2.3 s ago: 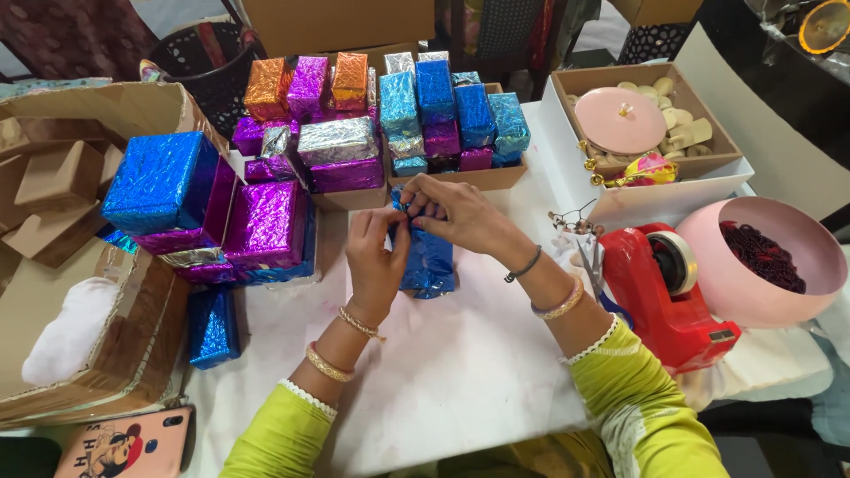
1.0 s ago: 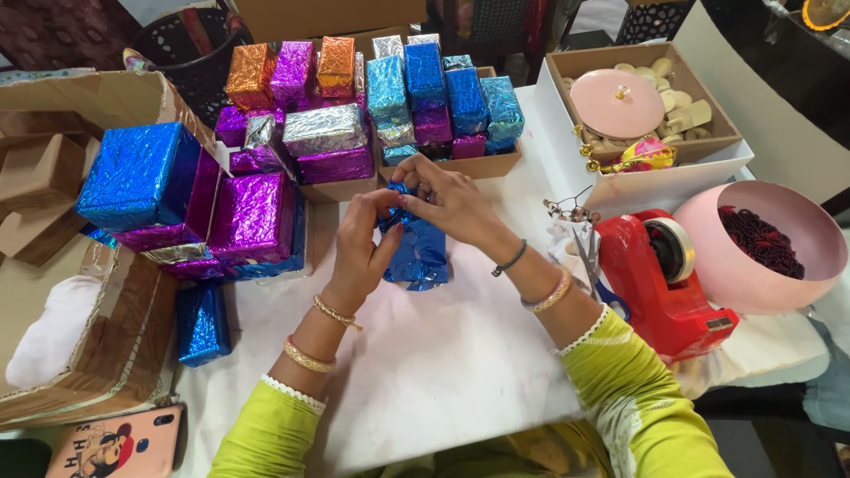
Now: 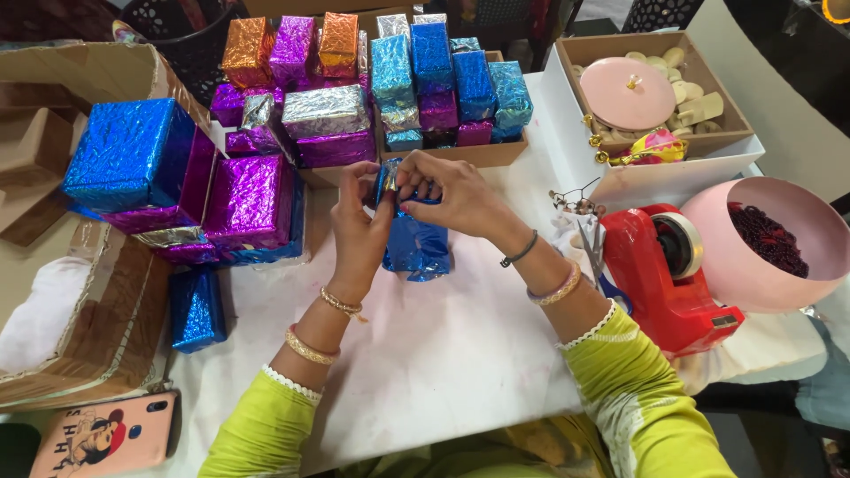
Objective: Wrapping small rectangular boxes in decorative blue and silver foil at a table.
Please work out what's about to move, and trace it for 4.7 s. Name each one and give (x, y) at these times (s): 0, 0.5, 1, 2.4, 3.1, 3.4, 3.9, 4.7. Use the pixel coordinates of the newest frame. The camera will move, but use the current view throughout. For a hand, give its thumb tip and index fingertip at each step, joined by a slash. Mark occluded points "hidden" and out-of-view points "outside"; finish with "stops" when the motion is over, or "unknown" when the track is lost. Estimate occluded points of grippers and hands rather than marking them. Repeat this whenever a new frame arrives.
left hand: (391, 191)/(377, 166) (379, 187)/(354, 162) (478, 297)/(482, 266) (390, 220)/(377, 206) (402, 236)/(408, 212) (409, 238)/(413, 208) (406, 229)/(408, 203) (390, 214)/(391, 203)
right hand: (408, 208)/(403, 179) (399, 211)/(402, 187) (400, 216)/(402, 194) (417, 215)/(397, 197) (417, 219)/(396, 180) (427, 187)/(412, 169) (409, 186)/(400, 166) (419, 213)/(424, 204)

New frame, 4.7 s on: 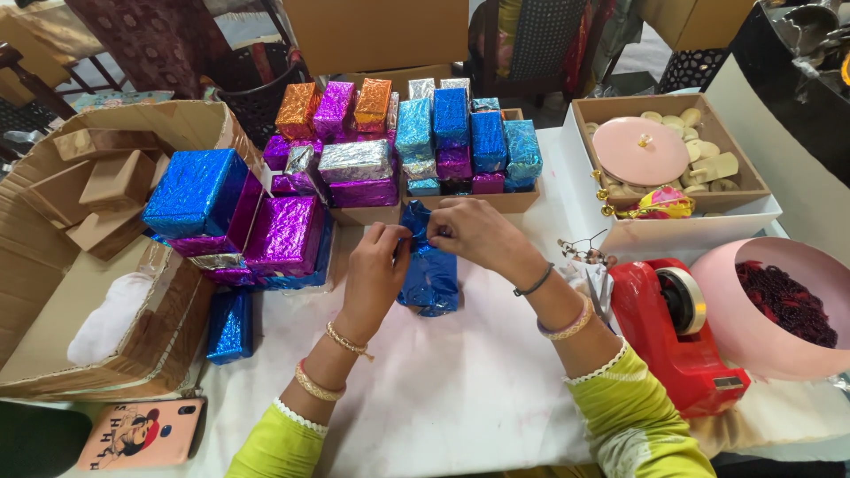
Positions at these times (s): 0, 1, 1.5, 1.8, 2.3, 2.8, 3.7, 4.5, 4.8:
left hand: (405, 241)/(407, 232) (425, 266)/(430, 247) (423, 267)/(430, 246) (423, 266)/(430, 244) (421, 266)/(427, 246) (413, 229)/(404, 198) (406, 226)/(409, 218) (415, 249)/(413, 244) (423, 262)/(420, 247)
right hand: (432, 242)/(438, 234) (438, 224)/(427, 204) (420, 218)/(422, 205) (424, 230)/(434, 217) (432, 231)/(426, 220) (426, 230)/(434, 213) (423, 230)/(425, 211) (436, 258)/(432, 243) (438, 258)/(437, 248)

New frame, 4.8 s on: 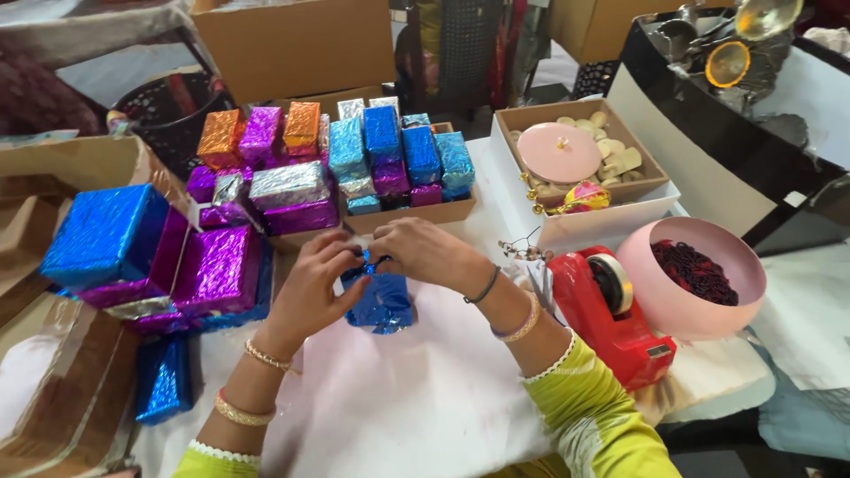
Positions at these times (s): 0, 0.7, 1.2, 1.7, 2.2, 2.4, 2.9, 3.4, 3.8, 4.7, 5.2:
right hand: (380, 273)/(378, 263) (379, 267)/(378, 259) (379, 267)/(373, 254) (380, 268)/(374, 253) (398, 235)/(401, 225) (503, 241)/(508, 230) (683, 331)/(682, 320) (645, 324)/(654, 325) (647, 326)/(653, 324) (663, 352)/(674, 345) (665, 351)/(666, 347)

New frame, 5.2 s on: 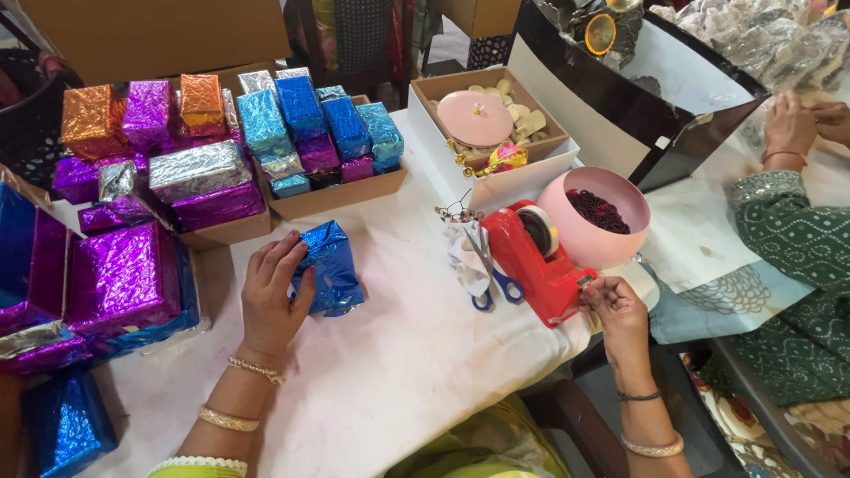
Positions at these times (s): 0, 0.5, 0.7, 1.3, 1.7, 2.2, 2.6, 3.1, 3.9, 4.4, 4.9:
left hand: (308, 269)/(303, 245) (312, 266)/(305, 242) (315, 269)/(309, 243) (316, 273)/(309, 243) (316, 270)/(309, 242) (318, 271)/(308, 242) (328, 274)/(311, 234) (323, 260)/(317, 236) (322, 260)/(317, 240) (321, 260)/(310, 237) (324, 262)/(319, 238)
right hand: (591, 289)/(590, 286) (497, 322)/(506, 317) (434, 280)/(442, 273) (318, 238)/(328, 229) (320, 243)/(326, 229) (334, 237)/(328, 216) (346, 212)/(342, 214) (348, 211)/(340, 218) (329, 256)/(326, 239) (324, 252)/(333, 244) (325, 255)/(332, 247)

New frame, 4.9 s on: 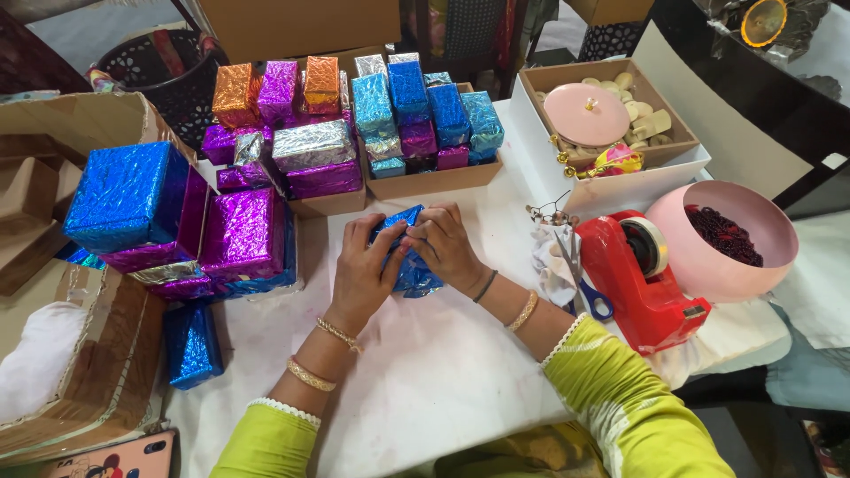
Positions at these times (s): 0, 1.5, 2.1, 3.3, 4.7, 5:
small box in blue foil: (410, 256) (386, 201) (395, 231) (398, 243) stops
left hand: (405, 246)/(403, 222) (345, 224)/(337, 217) (395, 240)/(376, 209) (395, 242)/(385, 222) (377, 260)/(371, 214) (364, 212)/(360, 193)
right hand: (406, 239)/(414, 233) (399, 243)/(394, 217) (418, 244)/(404, 207) (408, 231)/(412, 219) (387, 250)/(404, 205) (395, 248)/(412, 209)

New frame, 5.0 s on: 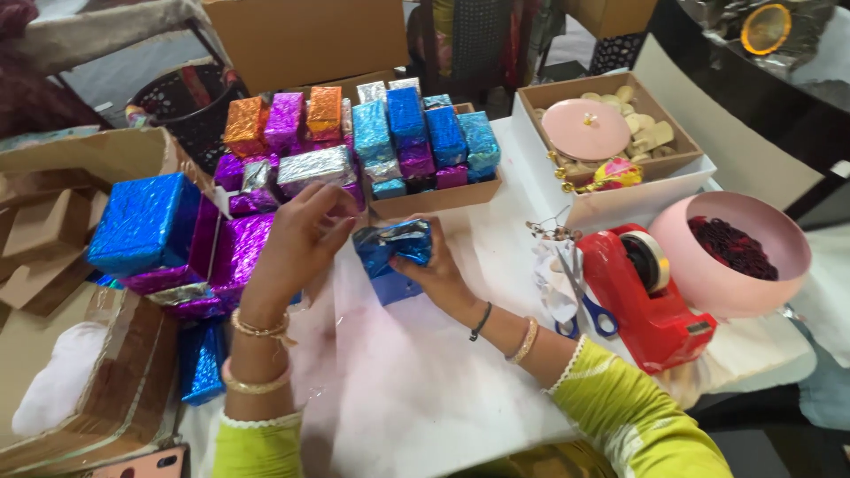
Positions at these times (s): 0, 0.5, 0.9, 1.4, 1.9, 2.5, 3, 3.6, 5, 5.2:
left hand: (356, 228)/(352, 209) (381, 268)/(378, 237) (387, 259)/(378, 234) (387, 239)/(385, 225) (387, 253)/(375, 237) (392, 241)/(387, 232) (394, 240)/(387, 225) (377, 241)/(377, 200) (392, 233)/(385, 219) (388, 233)/(382, 217)
right hand: (391, 261)/(406, 224) (400, 257)/(412, 222) (400, 256)/(413, 221) (397, 251)/(413, 216) (409, 237)/(415, 224) (403, 238)/(412, 235) (392, 253)/(410, 222) (392, 252)/(412, 215) (403, 245)/(415, 229) (401, 248)/(411, 235)

